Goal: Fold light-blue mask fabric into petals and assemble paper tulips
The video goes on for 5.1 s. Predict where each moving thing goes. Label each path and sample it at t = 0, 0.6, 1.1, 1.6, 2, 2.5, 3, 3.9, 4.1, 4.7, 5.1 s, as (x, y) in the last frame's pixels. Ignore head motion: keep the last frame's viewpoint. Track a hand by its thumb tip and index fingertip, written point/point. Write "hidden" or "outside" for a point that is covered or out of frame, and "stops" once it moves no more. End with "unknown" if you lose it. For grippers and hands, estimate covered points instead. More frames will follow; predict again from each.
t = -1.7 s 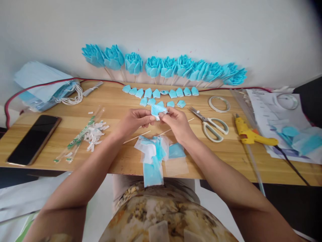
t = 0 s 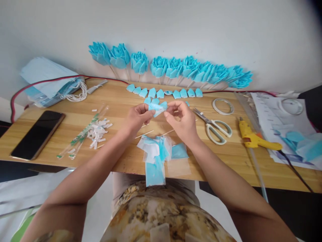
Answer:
right hand: (164, 113)/(167, 107) (167, 114)/(164, 117) (167, 110)/(167, 112) (168, 110)/(168, 112) (173, 106)/(173, 101) (164, 112)/(167, 114) (165, 114)/(164, 115) (164, 113)/(166, 99) (165, 114)/(165, 100) (164, 118)/(155, 104) (163, 121)/(163, 96)

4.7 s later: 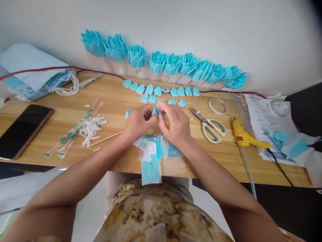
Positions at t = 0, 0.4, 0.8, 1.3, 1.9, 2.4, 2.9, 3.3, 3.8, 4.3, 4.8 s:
light-blue folded fabric petal: (155, 112) (152, 108) (152, 105) (151, 107) (155, 105) (158, 105) (160, 110) (156, 112) (158, 110) (158, 108) (64, 117)
left hand: (155, 116)/(149, 119) (156, 112)/(149, 116) (155, 110)/(149, 113) (155, 109)/(149, 114) (155, 109)/(149, 113) (158, 110)/(151, 114) (160, 114)/(153, 117) (161, 115)/(153, 118) (163, 115)/(156, 117) (157, 110)/(150, 113) (76, 114)/(75, 117)
right hand: (161, 116)/(153, 101) (161, 119)/(162, 92) (171, 113)/(175, 87) (166, 116)/(168, 89) (171, 105)/(172, 87) (164, 109)/(159, 105) (164, 107)/(159, 106) (159, 111)/(157, 110) (161, 109)/(161, 113) (162, 107)/(160, 110) (162, 107)/(159, 106)

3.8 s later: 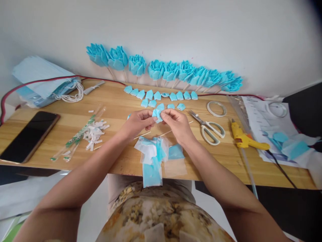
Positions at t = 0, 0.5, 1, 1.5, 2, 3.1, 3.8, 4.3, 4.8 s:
light-blue folded fabric petal: (157, 115) (158, 113) (79, 121) (82, 124) stops
light-blue folded fabric petal: (152, 104) (152, 104) (152, 104) (152, 104) (152, 104) (152, 104) (152, 104) (152, 104) (145, 103)
left hand: (162, 119)/(156, 121) (157, 114)/(150, 117) (82, 119)/(80, 122) (75, 128)/(84, 127) (85, 126)/(88, 125) (147, 144)/(149, 145) (139, 138)/(143, 139) (154, 149)/(157, 141) (142, 87)/(146, 82)
right hand: (160, 113)/(160, 117) (161, 112)/(160, 114) (162, 112)/(159, 110) (164, 110)/(162, 108) (169, 107)/(166, 105) (150, 160)/(146, 131) (169, 145)/(158, 138) (181, 117)/(172, 115) (152, 105)/(152, 105)

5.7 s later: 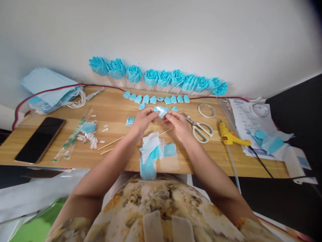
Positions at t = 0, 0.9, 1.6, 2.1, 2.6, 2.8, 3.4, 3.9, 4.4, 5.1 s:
light-blue folded fabric petal: (161, 112) (161, 116) (164, 114) (161, 124) stops
light-blue folded fabric petal: (142, 106) (142, 106) (142, 106) (148, 108) (155, 109) (160, 118) (158, 116) (155, 116) (154, 119) (158, 116)
left hand: (160, 112)/(157, 117) (163, 118)/(160, 121) (164, 119)/(161, 121) (144, 105)/(141, 108) (150, 108)/(149, 111) (158, 118)/(156, 120) (160, 120)/(156, 125) (156, 121)/(155, 124) (156, 122)/(155, 124) (153, 117)/(150, 119)
right hand: (166, 113)/(164, 115) (165, 116)/(163, 113) (167, 112)/(167, 115) (163, 120)/(162, 120) (165, 114)/(160, 112) (164, 116)/(162, 117) (162, 117)/(162, 117) (160, 119)/(158, 120) (161, 119)/(158, 121) (162, 119)/(163, 122)

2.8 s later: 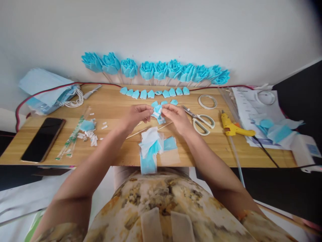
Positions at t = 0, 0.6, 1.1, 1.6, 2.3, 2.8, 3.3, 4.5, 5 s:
light-blue folded fabric petal: (157, 112) (155, 110) (152, 110) (151, 113) (155, 110) (156, 110) (156, 112) (150, 112) (151, 114)
left hand: (155, 112)/(153, 115) (157, 115)/(154, 119) (153, 115)/(153, 118) (154, 116)/(152, 119) (150, 111)/(147, 114) (154, 116)/(154, 117) (153, 117)/(154, 118) (155, 116)/(150, 119) (154, 118)/(149, 121)
right hand: (161, 109)/(159, 111) (160, 111)/(160, 111) (158, 114)/(156, 114) (159, 113)/(156, 115) (160, 113)/(161, 116) (158, 115)/(158, 119) stops

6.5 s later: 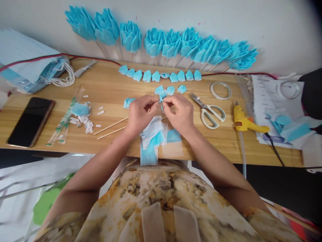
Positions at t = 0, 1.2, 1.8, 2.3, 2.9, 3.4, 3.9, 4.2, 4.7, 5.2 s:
light-blue folded fabric petal: (162, 96) (153, 96) (158, 86) (163, 89) (161, 91) (161, 92) (161, 92) (163, 90) (160, 92) (160, 93)
left hand: (157, 104)/(159, 106) (120, 100)/(121, 90) (156, 87)/(151, 93) (154, 93)/(155, 97) (155, 96)/(156, 98) (153, 98)/(155, 102) (153, 98)/(155, 101) (138, 91)/(140, 95) (91, 106)/(93, 111) (124, 95)/(121, 102)
right hand: (164, 103)/(162, 107) (159, 101)/(161, 105) (160, 92)/(165, 98) (162, 95)/(170, 101) (162, 98)/(167, 102) (162, 99)/(167, 103) (161, 99)/(167, 103) (165, 94)/(172, 100) (162, 97)/(169, 103) (161, 98)/(169, 104)

